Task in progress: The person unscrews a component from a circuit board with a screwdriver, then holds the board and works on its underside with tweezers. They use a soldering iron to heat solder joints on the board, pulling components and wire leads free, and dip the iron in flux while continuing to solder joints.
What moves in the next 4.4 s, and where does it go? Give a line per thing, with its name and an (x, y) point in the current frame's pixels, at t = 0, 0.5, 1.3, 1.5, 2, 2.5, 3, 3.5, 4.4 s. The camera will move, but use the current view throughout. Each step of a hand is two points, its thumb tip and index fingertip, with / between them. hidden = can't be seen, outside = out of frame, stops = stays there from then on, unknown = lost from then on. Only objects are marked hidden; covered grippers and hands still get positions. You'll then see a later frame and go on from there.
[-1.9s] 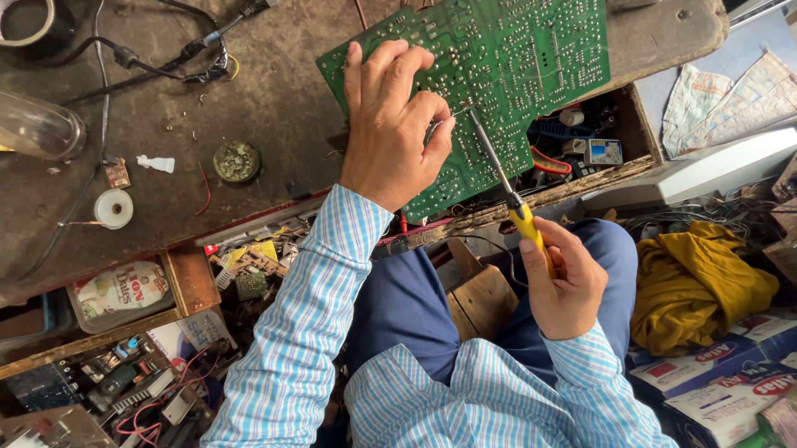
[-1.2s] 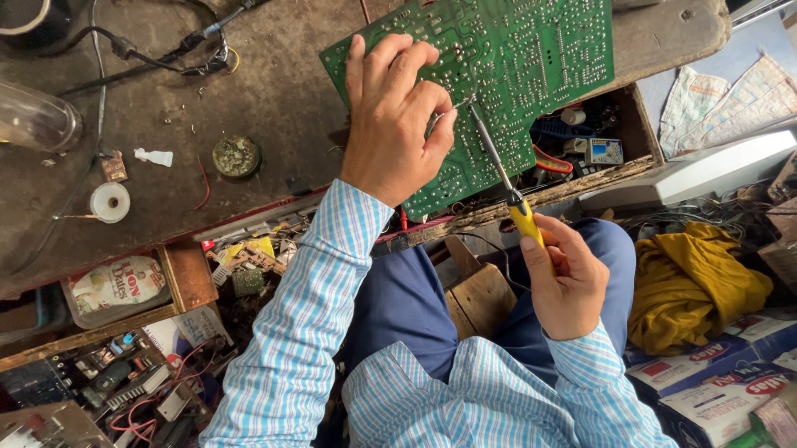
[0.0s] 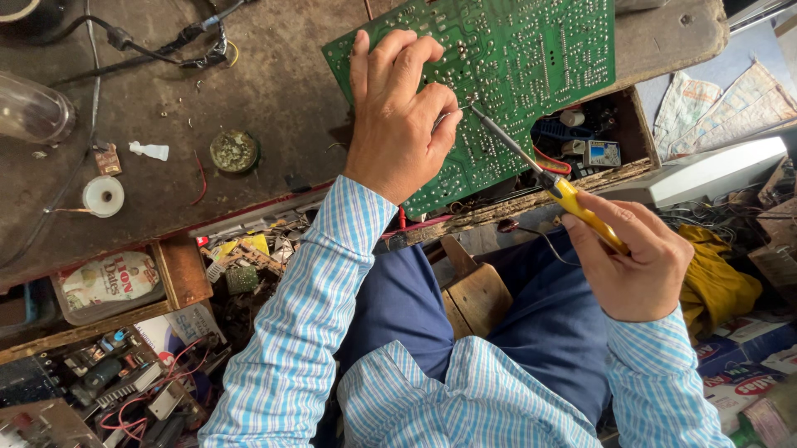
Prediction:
yellow-handled soldering iron: (559, 190) (564, 187) (562, 190) (562, 190) (564, 189) (623, 181) (595, 142) (665, 190) (528, 225)
curled piece of solder wire: (457, 111) (456, 106) (458, 110) (457, 110) (458, 108) (379, 120) (380, 127) (443, 100) (449, 98)
left hand: (457, 111)/(442, 115) (453, 109)/(441, 111) (458, 112)/(442, 115) (458, 113)/(443, 115) (457, 107)/(443, 113) (379, 124)/(366, 114) (387, 126)/(377, 120) (440, 107)/(425, 100) (450, 104)/(433, 101)
right hand: (574, 218)/(585, 190) (579, 215)/(592, 189) (576, 217)/(587, 190) (576, 217)/(587, 192) (580, 217)/(593, 195) (593, 217)/(599, 198) (568, 179)/(573, 165) (667, 271)/(673, 230) (538, 256)/(548, 232)

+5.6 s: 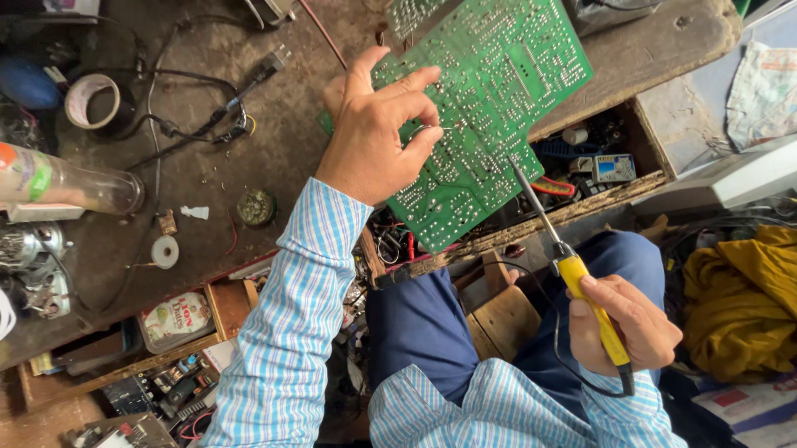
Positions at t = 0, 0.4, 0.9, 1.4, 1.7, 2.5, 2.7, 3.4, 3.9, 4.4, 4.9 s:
yellow-handled soldering iron: (569, 265) (654, 210) (678, 166) (676, 162) (677, 162) (671, 161) (672, 161) (673, 160) (614, 223) (560, 228) (554, 220)
curled piece of solder wire: (440, 128) (453, 128) (458, 130) (451, 127) (451, 126) (456, 124) (459, 122) (458, 123) (462, 121) stops
left hand: (435, 133)/(426, 129) (448, 131)/(436, 128) (449, 132)/(439, 132) (441, 129)/(436, 135) (442, 129)/(437, 135) (445, 128)/(439, 132) (447, 125)/(441, 130) (446, 127)/(441, 132) (455, 125)/(445, 130) stops
right hand: (583, 289)/(594, 275) (654, 294)/(653, 241) (625, 190)/(637, 180) (627, 181)/(638, 174) (625, 182)/(639, 171) (623, 194)/(634, 179) (624, 192)/(636, 178) (624, 194)/(635, 179) (639, 264)/(653, 236) (574, 254)/(593, 229) (567, 249)/(584, 222)

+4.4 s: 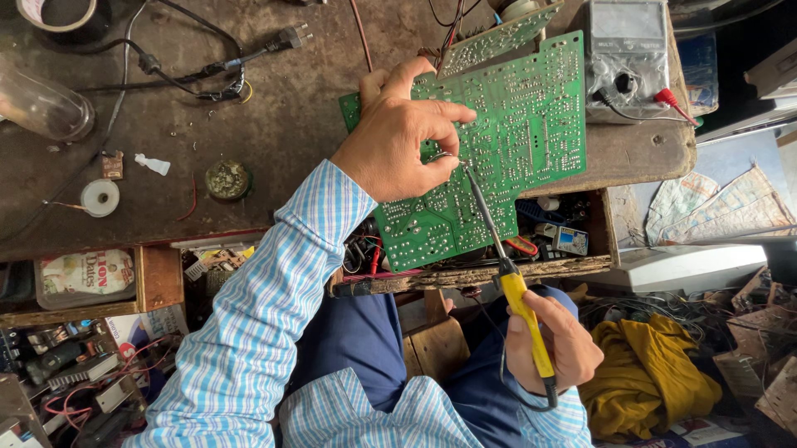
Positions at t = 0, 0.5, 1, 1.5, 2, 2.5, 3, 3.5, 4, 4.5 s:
yellow-handled soldering iron: (512, 281) (508, 273) (507, 270) (503, 271) (590, 295) (606, 291) (690, 308) (739, 351) (711, 359) (685, 366)
metal tweezers: hidden hidden hidden hidden hidden hidden hidden hidden (443, 266) (453, 287)
wooden drawer full of tools: (478, 258) (478, 258) (478, 258) (478, 258) (478, 258) (478, 258) (478, 258) (481, 253) (476, 280) (482, 277)
curled piece of solder wire: (452, 157) (451, 157) (450, 156) (449, 156) (446, 151) (376, 145) (299, 138) (211, 130) stops
right hand: (518, 308)/(538, 290) (513, 301)/(532, 282) (514, 300)/(529, 279) (508, 303)/(523, 283) (588, 338)/(608, 318) (615, 317)/(633, 314) (715, 347)/(679, 326) (747, 428)/(709, 386) outside/(750, 431) (699, 432)/(706, 403)

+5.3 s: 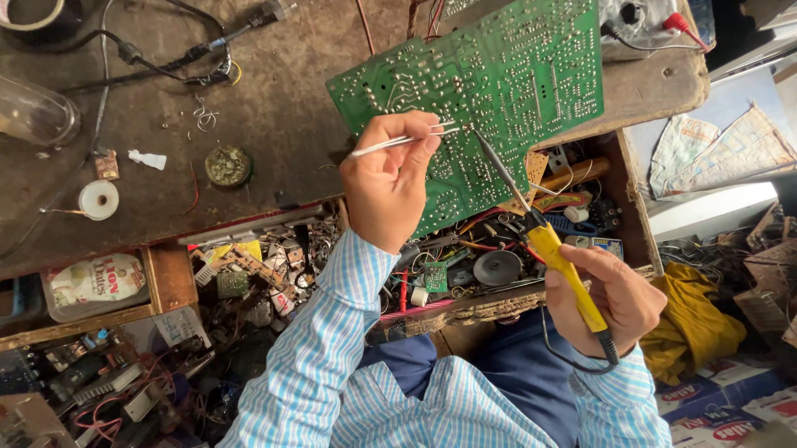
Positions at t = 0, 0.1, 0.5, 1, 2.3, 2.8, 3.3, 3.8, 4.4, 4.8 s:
right hand: (558, 265)/(577, 241) (557, 266)/(576, 243) (552, 263)/(570, 240) (553, 263)/(570, 241) (548, 261)/(563, 237) (547, 261)/(560, 237) (546, 260)/(560, 237) (544, 263)/(558, 237) (546, 260)/(559, 236) (556, 257)/(571, 235)

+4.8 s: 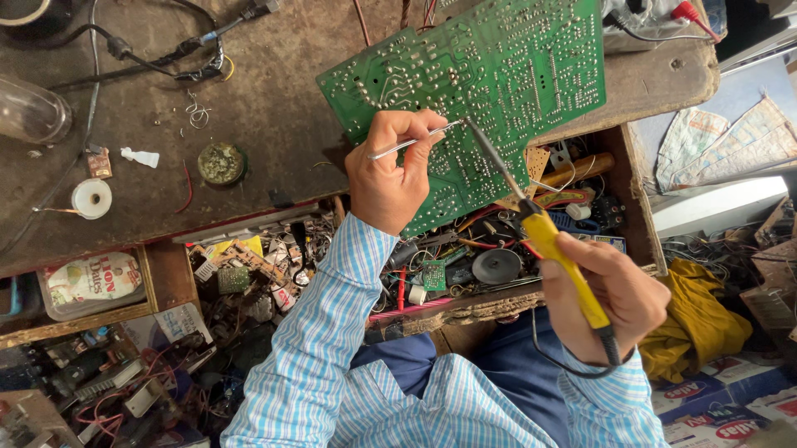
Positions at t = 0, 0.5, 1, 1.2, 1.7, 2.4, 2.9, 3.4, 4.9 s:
yellow-handled soldering iron: (538, 224) (697, 232) (793, 321) outside (751, 299) (784, 300) (686, 276) (648, 202) (612, 194)
large green circuit board: (474, 95) (474, 95) (474, 95) (474, 95) (474, 95) (474, 95) (476, 108) (489, 104) (499, 98)
metal tweezers: (415, 139) (413, 140) (414, 137) (415, 135) (416, 133) (336, 158) (334, 150) (372, 149) (374, 147)
left hand: (431, 128)/(418, 127) (430, 125)/(418, 126) (434, 120)/(416, 123) (435, 118)/(416, 121) (438, 115)/(419, 115) (381, 152)/(368, 154) (370, 156)/(333, 118) (412, 155)/(357, 109) (420, 147)/(359, 86)
right hand: (556, 256)/(573, 234) (707, 290)/(717, 273) outside/(783, 308) (775, 337)/(789, 316) (713, 318)/(755, 314) (733, 314)/(738, 304) (652, 285)/(687, 283) (650, 221)/(673, 198) (636, 208)/(640, 186)

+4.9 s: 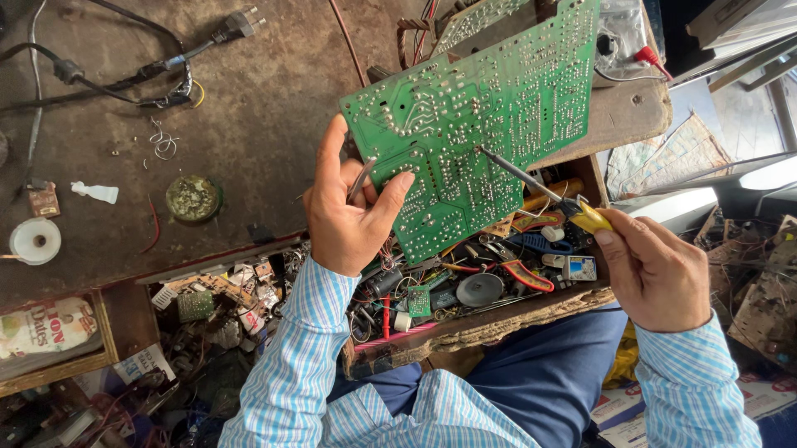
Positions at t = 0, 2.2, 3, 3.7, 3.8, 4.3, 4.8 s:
yellow-handled soldering iron: (582, 215) hidden hidden (580, 231) (562, 236) (359, 199) (323, 197)
large green circuit board: (479, 128) (478, 106) stops
metal tweezers: (361, 180) (321, 190) (321, 179) stops
tiny wire lead: hidden hidden hidden (226, 183) (232, 183) (245, 161) (258, 166)
left hand: (402, 174)/(339, 113) (281, 140)/(274, 131) (223, 69)/(206, 56) (218, 190)/(228, 190) (221, 193)/(229, 195) (233, 169)/(233, 170) (240, 172)/(235, 174)
right hand: (604, 228)/(606, 208) (645, 252)/(646, 240) (637, 259)/(644, 245) (587, 262)/(601, 240) (572, 266)/(581, 239) (385, 212)/(379, 187) (348, 208)/(338, 185)

